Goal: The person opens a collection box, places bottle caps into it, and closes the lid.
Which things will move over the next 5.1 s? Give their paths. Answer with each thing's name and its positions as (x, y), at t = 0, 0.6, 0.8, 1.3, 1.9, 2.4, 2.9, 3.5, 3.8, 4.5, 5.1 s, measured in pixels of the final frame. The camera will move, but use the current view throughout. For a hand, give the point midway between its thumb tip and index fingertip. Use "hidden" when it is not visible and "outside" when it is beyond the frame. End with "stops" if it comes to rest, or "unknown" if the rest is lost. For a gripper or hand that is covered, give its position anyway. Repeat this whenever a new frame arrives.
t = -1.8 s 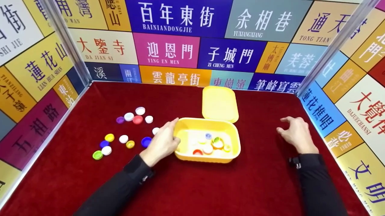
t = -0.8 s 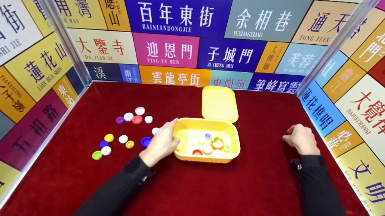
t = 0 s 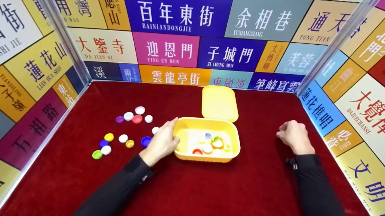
white bottle cap: hidden (260, 123) (251, 120) (223, 119) (198, 134) (192, 142) (188, 147) stops
right hand: (282, 129) (261, 117) (250, 114) (223, 115) (200, 133) (195, 140) (196, 139) (203, 133) (208, 129) (234, 121) (234, 132)

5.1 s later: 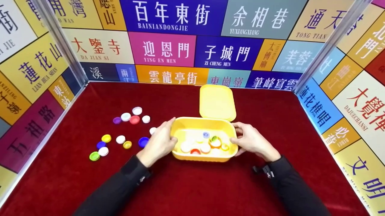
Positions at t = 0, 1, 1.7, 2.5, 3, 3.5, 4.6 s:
white bottle cap: (146, 119) (146, 119) (146, 119) (148, 120) (151, 117) (172, 119) (190, 139)
left hand: (179, 124) (177, 119) (157, 113) (153, 117) (158, 115) (180, 116) (196, 138)

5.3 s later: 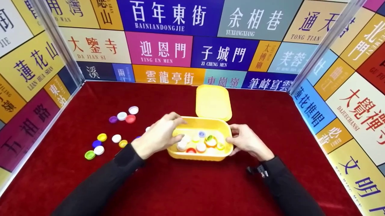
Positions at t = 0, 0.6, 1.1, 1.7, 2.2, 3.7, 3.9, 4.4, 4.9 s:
white bottle cap: (148, 129) (148, 129) (148, 129) (149, 130) (150, 126) (178, 137) stops
left hand: (189, 127) (167, 116) (160, 126) (157, 129) (158, 125) (187, 131) (187, 130) (184, 122) (173, 112)

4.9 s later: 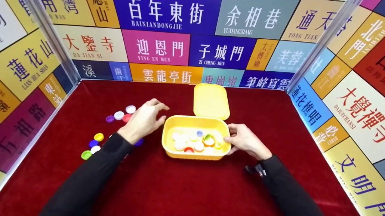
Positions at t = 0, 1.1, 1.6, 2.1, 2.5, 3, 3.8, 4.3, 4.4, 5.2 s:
white bottle cap: (131, 109) (131, 109) (135, 111) (138, 110) (145, 112) (156, 113) (180, 126) (181, 131) stops
left hand: (171, 111) (142, 105) (141, 109) (145, 109) (153, 109) (166, 111) (187, 124) (189, 127) (188, 127) (178, 117)

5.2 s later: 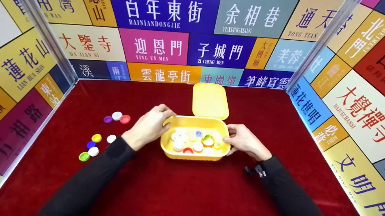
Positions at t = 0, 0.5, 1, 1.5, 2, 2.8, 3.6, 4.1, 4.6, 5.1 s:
large blue bottle cap: (135, 141) (135, 141) (135, 141) (137, 143) (136, 142) (148, 127) (183, 132) (190, 140) (189, 142) (189, 143)
left hand: (177, 118) (159, 118) (150, 135) (146, 142) (145, 141) (158, 124) (190, 130) (198, 137) (197, 136) (191, 129)

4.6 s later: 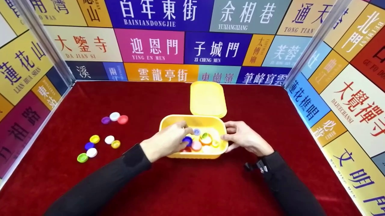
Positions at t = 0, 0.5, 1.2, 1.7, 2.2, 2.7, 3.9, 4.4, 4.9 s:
purple bottle cap: (105, 120) (105, 120) (105, 120) (107, 120) (109, 120) (108, 119) (155, 119) (173, 129) (173, 135)
left hand: (194, 135) (189, 128) (153, 112) (128, 111) (116, 117) (113, 118) (162, 116) (179, 127) (179, 128)

